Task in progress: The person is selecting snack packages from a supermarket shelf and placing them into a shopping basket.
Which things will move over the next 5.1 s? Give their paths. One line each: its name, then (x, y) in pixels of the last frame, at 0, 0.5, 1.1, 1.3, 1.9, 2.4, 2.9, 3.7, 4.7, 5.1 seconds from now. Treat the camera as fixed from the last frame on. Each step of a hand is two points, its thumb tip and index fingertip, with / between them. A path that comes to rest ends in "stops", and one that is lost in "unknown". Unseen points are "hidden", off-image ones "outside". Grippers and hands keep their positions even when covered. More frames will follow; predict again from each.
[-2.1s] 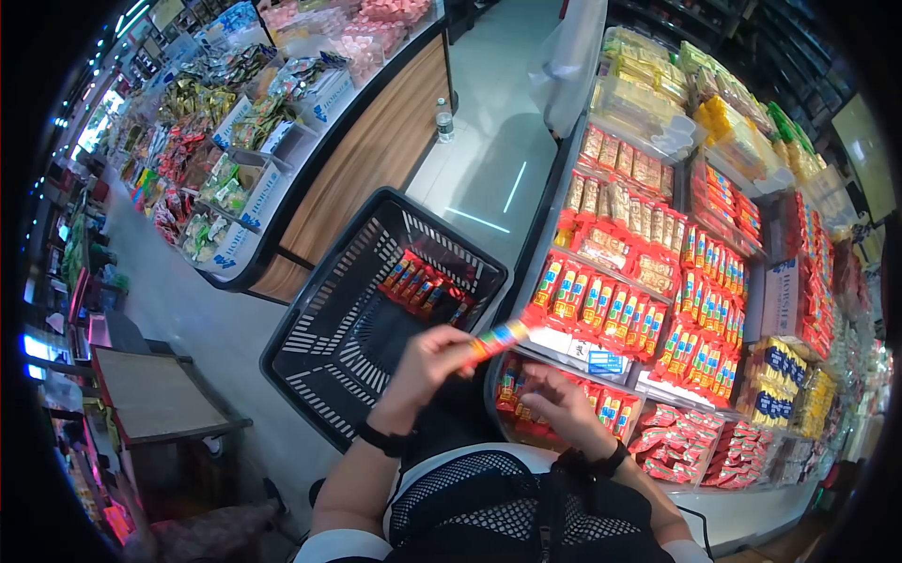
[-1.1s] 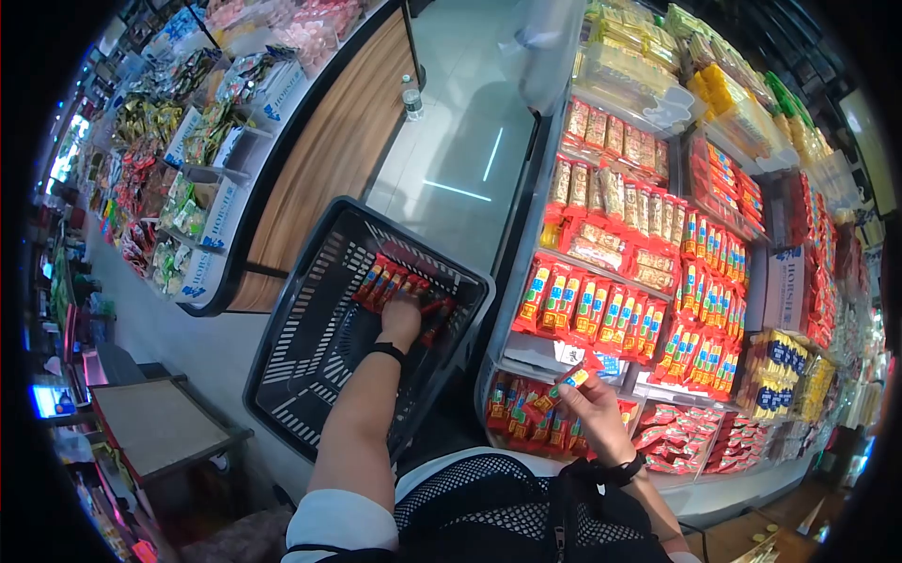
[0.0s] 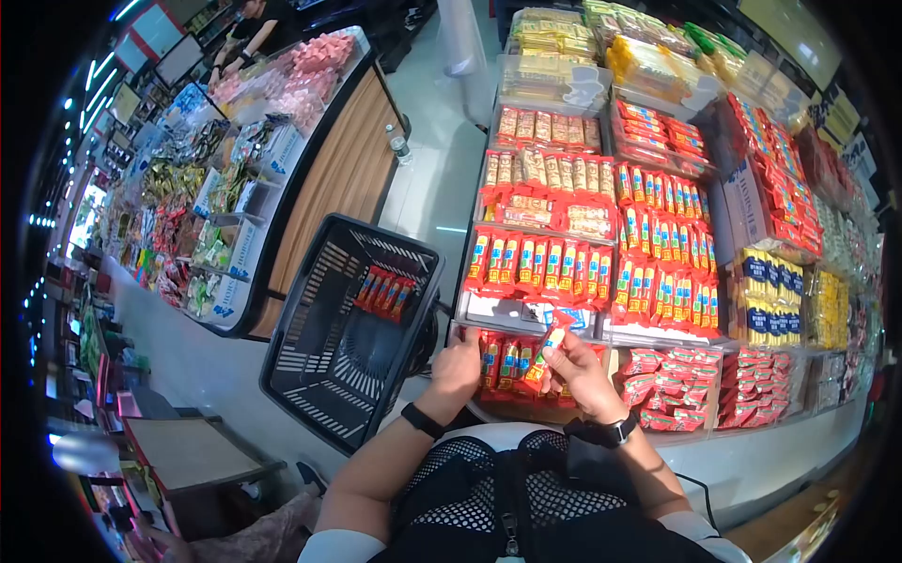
red snack bar packet: (545, 353) (537, 351) (510, 367) (509, 368) (505, 364) (505, 364) (505, 364) hidden hidden hidden
red snack bar packet: (459, 339) (475, 349) (465, 347) (467, 346) (468, 358) (468, 358) (468, 358) hidden hidden hidden
pair of red snack bar packets: (399, 297) (399, 297) (399, 297) (399, 297) (399, 297) (403, 292) (406, 299) (490, 346) (480, 352) (474, 355)
left hand: (480, 359)/(471, 335) (490, 374)/(482, 345) (481, 373)/(471, 358) (484, 371)/(474, 362) (383, 286)/(377, 280) (399, 304)/(398, 298) (399, 309)/(399, 307) (488, 378)/(478, 361) (472, 368)/(466, 350) (464, 390)/(465, 350)
right hand: (546, 350)/(543, 348) (535, 354)/(530, 349) (506, 366)/(501, 356) (509, 369)/(503, 360) (511, 364)/(508, 359) (496, 348)/(493, 345) (489, 353)/(488, 350) (481, 355)/(482, 349) (487, 357)/(494, 347) (479, 353)/(491, 351)

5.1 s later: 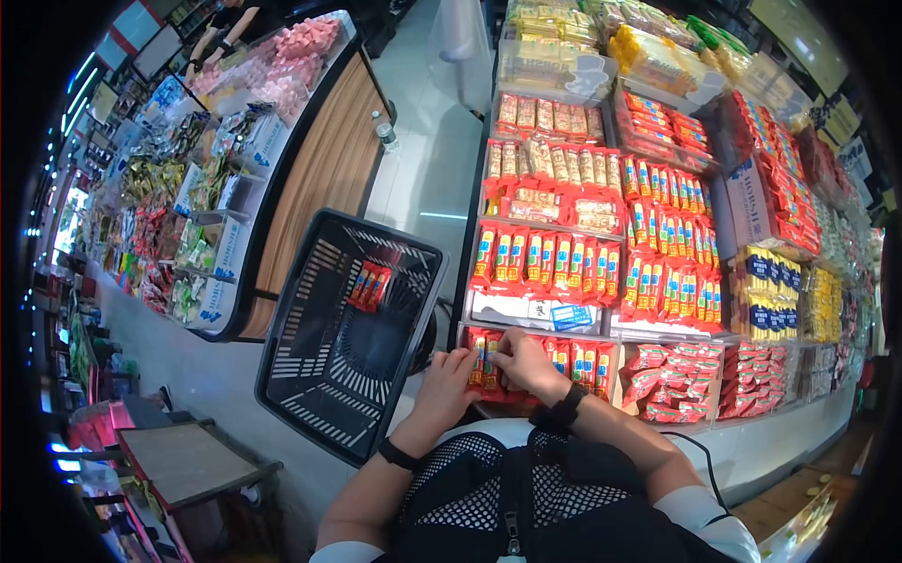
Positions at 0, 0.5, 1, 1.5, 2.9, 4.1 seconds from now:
left hand: (477, 395)/(477, 354) (476, 396)/(476, 359) (476, 393)/(474, 366) (475, 392)/(472, 368) (479, 375)/(475, 352) (421, 319)/(407, 308)
right hand: (492, 356)/(502, 353) (491, 400)/(502, 361) (493, 395)/(490, 372) (482, 389)/(481, 378) (489, 375)/(488, 356) (496, 366)/(494, 349)

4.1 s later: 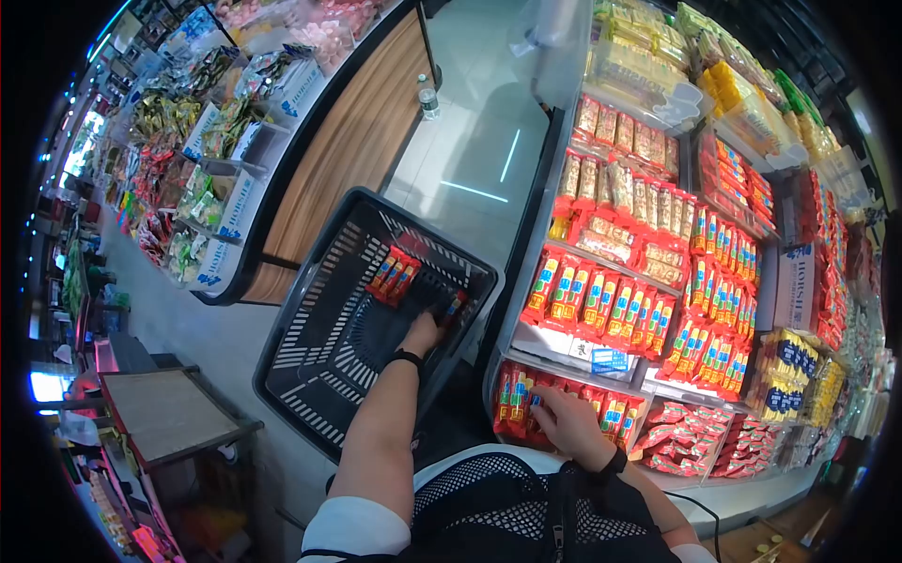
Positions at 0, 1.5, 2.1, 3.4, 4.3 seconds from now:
red snack bar packet: (451, 310) (534, 408) stops
left hand: (448, 326)/(432, 309) (515, 435)/(520, 412) (509, 422)/(508, 417) (399, 290)/(390, 282) (410, 306)/(398, 297)
right hand: (535, 411)/(535, 392) (537, 418)/(545, 402) (525, 441)/(528, 405) (541, 423)/(547, 403) (537, 410)/(539, 397)

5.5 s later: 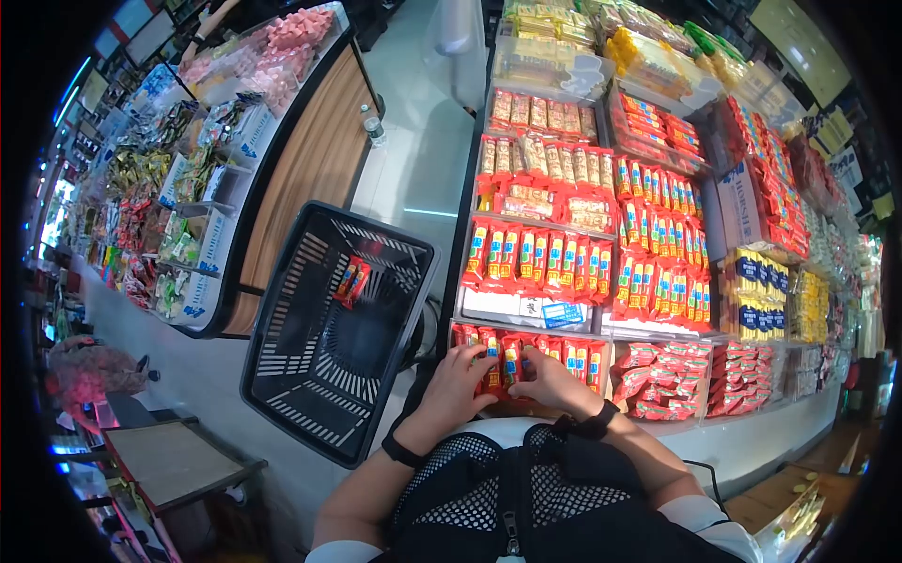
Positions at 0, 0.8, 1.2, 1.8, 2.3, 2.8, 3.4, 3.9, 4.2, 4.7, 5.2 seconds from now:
pair of red snack bar packets: (352, 281) (352, 281) (355, 275) (367, 288) (396, 312) (521, 364) (526, 366) stops
left hand: (493, 395)/(496, 360) (405, 305)/(397, 292) (354, 295)/(341, 285) (374, 303)/(364, 307) (420, 339)/(417, 331) (523, 396)/(505, 350) (524, 391)/(516, 359) (523, 399)/(538, 365) (521, 401)/(534, 365) (532, 406)/(539, 384) (522, 404)/(529, 388)
right hand: (510, 387)/(519, 356) (507, 371)/(519, 367) (502, 362)/(514, 357) (504, 362)/(516, 357) (498, 360)/(505, 346) (553, 381)/(559, 365) (535, 374)/(545, 353) (544, 381)/(553, 359) (540, 391)/(540, 374) stops

